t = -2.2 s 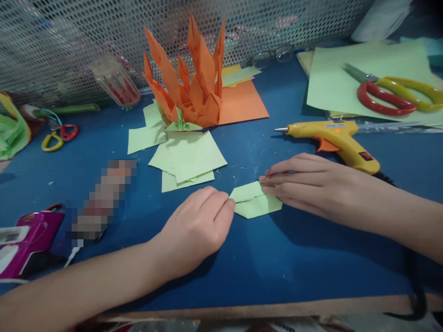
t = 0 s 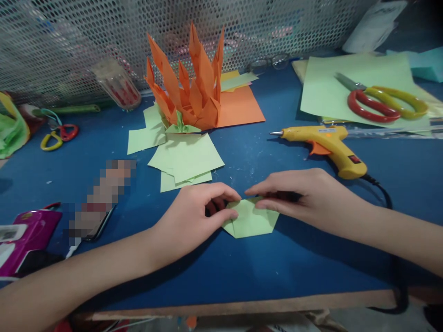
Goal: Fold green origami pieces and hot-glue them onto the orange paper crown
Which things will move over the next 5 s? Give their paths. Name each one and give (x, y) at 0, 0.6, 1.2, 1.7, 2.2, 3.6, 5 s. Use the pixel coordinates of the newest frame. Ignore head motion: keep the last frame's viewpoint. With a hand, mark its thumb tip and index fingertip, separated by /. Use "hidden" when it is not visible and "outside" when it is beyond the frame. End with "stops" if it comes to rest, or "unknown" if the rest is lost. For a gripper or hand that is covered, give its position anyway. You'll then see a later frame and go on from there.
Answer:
left hand: (237, 211)/(243, 205) (232, 206)/(238, 205) (234, 214)/(228, 217) (233, 218)/(232, 217) (235, 220)/(232, 218) (241, 229)/(231, 230) (240, 215)/(238, 223)
right hand: (257, 202)/(247, 198) (257, 200)/(251, 206) (270, 214)/(256, 219) (277, 212)/(253, 217) (275, 211)/(254, 214) (261, 220)/(258, 226) (258, 206)/(272, 218)

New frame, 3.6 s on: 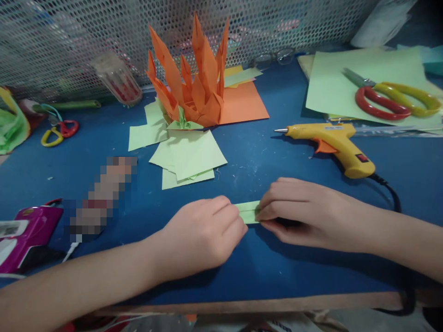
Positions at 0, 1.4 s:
left hand: (245, 228)/(234, 229) (243, 214)/(240, 222)
right hand: (265, 219)/(262, 225) (261, 205)/(276, 217)

